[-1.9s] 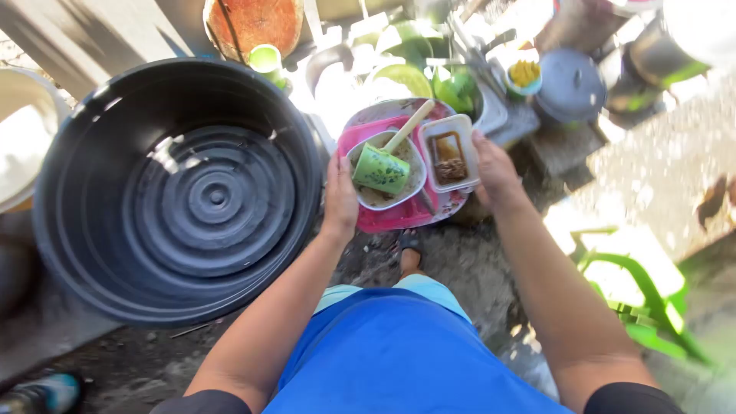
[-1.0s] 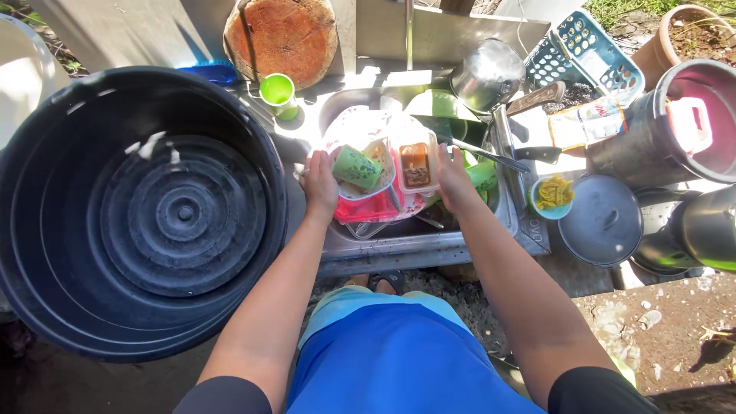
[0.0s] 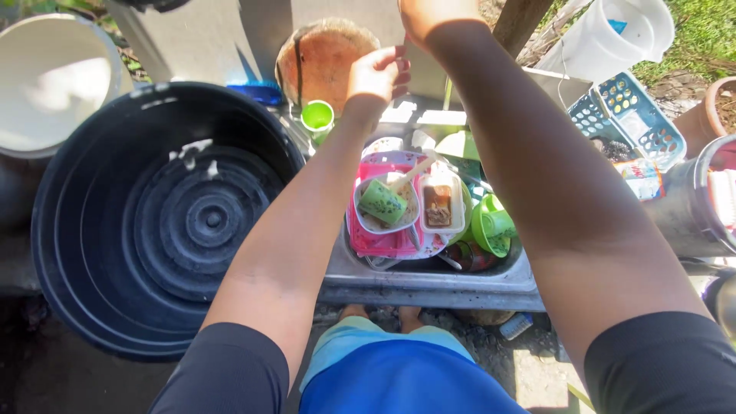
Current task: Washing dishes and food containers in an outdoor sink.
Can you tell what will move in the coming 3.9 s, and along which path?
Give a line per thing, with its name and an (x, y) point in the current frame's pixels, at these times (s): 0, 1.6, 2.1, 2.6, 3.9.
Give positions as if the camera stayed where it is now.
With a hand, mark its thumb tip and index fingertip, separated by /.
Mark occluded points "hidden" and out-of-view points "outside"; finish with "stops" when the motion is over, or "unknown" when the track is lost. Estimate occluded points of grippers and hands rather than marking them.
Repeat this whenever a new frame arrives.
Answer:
green cup with dark pattern: (383, 202) (383, 202) (383, 202) (398, 216) (414, 109)
left hand: (400, 62)/(406, 49) (420, 60)/(425, 56) (413, 50)/(417, 28) (404, 241)/(419, 188) (426, 113)/(429, 111)

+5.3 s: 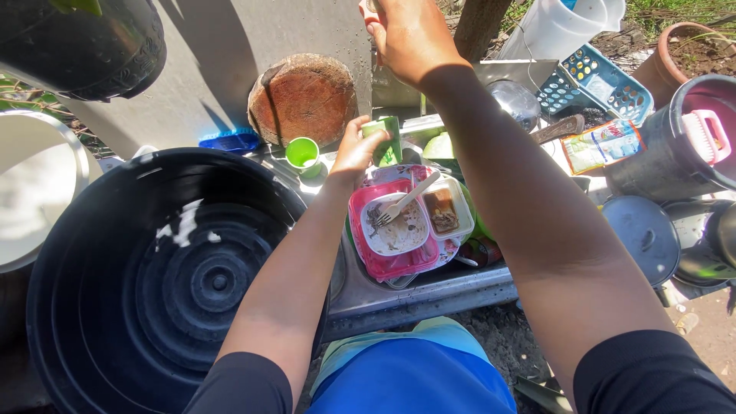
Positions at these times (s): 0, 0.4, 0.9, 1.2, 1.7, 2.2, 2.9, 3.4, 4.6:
green cup with dark pattern: (383, 140) (382, 107) (363, 139) (382, 167) (496, 213) (485, 213) (451, 215) (468, 213) (388, 171)
yellow scrubbing cloth: (594, 222) (594, 222) (594, 222) (594, 222) (582, 217) (577, 218) (598, 213) (531, 187) (399, 131)
orange faucet knob: (369, 9) (375, 5) outside (391, 14) stops
left hand: (387, 135)/(374, 117) (380, 82)/(385, 88) (373, 110)/(372, 126) (406, 155)/(388, 146) (515, 205)/(504, 195) (501, 201)/(496, 197) (462, 204)/(459, 191) (485, 228)/(473, 189) (399, 178)/(387, 150)
right hand: (368, 23)/(370, 10) (376, 31)/outside (367, 21)/outside (608, 196)/(615, 198) (576, 228)/(581, 215) (576, 225)/(584, 216) (592, 219)/(599, 206) (543, 181)/(524, 180) (380, 134)/(386, 137)

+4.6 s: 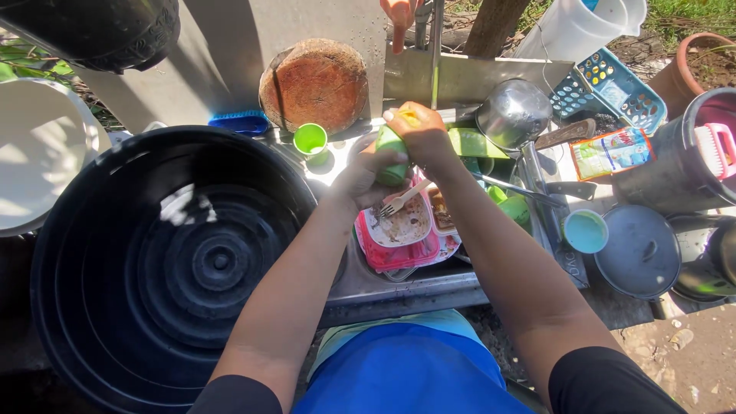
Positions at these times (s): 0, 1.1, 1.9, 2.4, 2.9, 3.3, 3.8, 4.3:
green cup with dark pattern: (391, 156) (380, 149) (375, 157) (387, 156) (380, 155) (383, 161) (384, 161) (393, 162)
yellow scrubbing cloth: (405, 116) (383, 123) (405, 128) (392, 127) (395, 130) (397, 133) (407, 136) (394, 137)
left hand: (401, 164)/(391, 135) (400, 173)/(372, 139) (374, 156)/(386, 146) (409, 169)/(388, 138) (402, 178)/(381, 159) (384, 153)/(380, 165) (371, 151)/(382, 141) (378, 140)/(384, 134)
right hand: (385, 118)/(391, 122) (371, 125)/(385, 116) (390, 133)/(383, 133) (376, 125)/(381, 138) (377, 132)/(379, 144) (395, 139)/(393, 136) (393, 131)/(388, 126) (395, 116)/(376, 124)

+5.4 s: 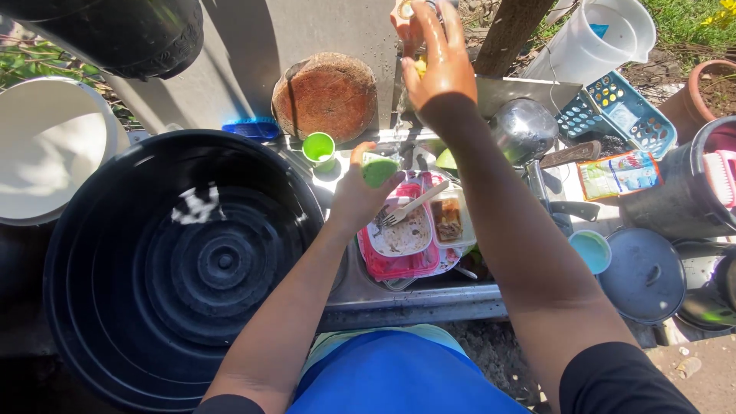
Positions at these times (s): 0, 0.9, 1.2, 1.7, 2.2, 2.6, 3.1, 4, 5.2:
green cup with dark pattern: (378, 170) (367, 178) (389, 190) (392, 188) (379, 181) (370, 175) (376, 192) hidden (262, 224)
yellow scrubbing cloth: (420, 67) (377, 173) hidden hidden hidden (384, 178) (373, 235) hidden hidden
left hand: (403, 179)/(370, 147) (391, 201)/(388, 183) (402, 195)/(400, 175) (415, 199)/(392, 159) (401, 210)/(381, 162) (353, 162)/(367, 150) (367, 169)/(367, 163) (421, 213)/(389, 165) (346, 219)/(330, 205)
right hand: (406, 64)/(414, 20) (372, 180)/(372, 163) (381, 157)/(381, 161) (384, 149)/(383, 166) (385, 154)/(384, 164) (374, 182)/(379, 158) (367, 216)/(360, 208) (386, 157)/(393, 172) (443, 199)/(438, 196)

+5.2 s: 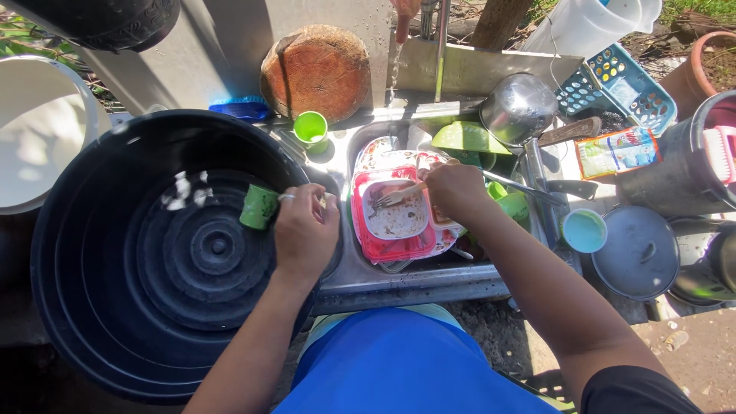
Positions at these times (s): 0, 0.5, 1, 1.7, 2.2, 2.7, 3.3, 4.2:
white square bowl: (396, 210) (397, 189) (397, 109) (394, 107) (394, 116) (388, 106) (375, 137) (363, 139)
cream plastic fork: (401, 194) (439, 165) outside outside outside (417, 4) outside outside
yellow scrubbing cloth: hidden (446, 203) hidden hidden (430, 49) (424, 47) hidden hidden
left hand: (333, 203)/(316, 189) (374, 199)/(371, 196) (371, 102)/(374, 105) (371, 103)/(377, 101) (367, 114)/(376, 111) (370, 110)/(376, 109) (356, 115)/(368, 134) (350, 141)/(347, 133)
right hand: (435, 182)/(429, 179) (434, 188)/(440, 186) (369, 1)/outside (374, 6)/outside (403, 34)/(428, 15) (402, 37)/(420, 18) (390, 4)/outside outside

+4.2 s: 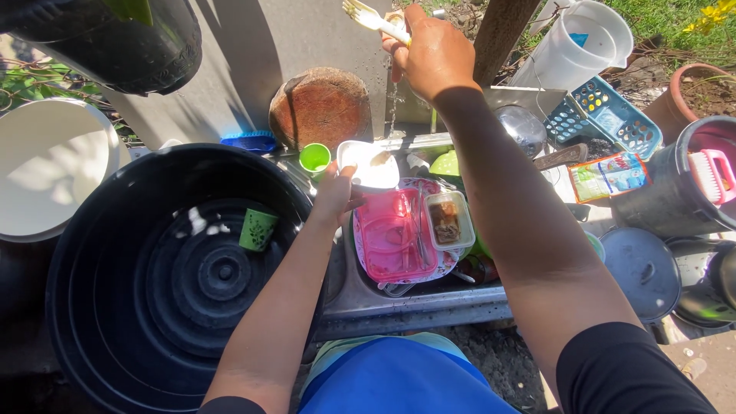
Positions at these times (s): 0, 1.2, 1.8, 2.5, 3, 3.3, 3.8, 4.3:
white square bowl: (368, 166) (366, 157) (387, 142) (378, 135) (389, 125) (394, 133) (382, 116) (397, 99)
cream plastic fork: (376, 21) (406, 198) stops
yellow scrubbing cloth: hidden (433, 173) (556, 215) (562, 225) (594, 213) (532, 181) (464, 155) (458, 153)
orange faucet knob: (396, 28) (399, 11) stops
left hand: (353, 167)/(350, 159) (350, 159)/(350, 155) (370, 144)/(361, 124) (366, 130)/(362, 130) (373, 127)/(373, 122) (382, 129)/(363, 114) (375, 112)/(350, 97) (371, 91)/(387, 93)
right hand: (387, 42)/(403, 30) (413, 182)/(424, 178) (562, 198)/(570, 193) (560, 229)/(562, 218) (591, 210)/(594, 205) (537, 182)/(534, 167) (461, 151)/(459, 147) (449, 149)/(444, 151)

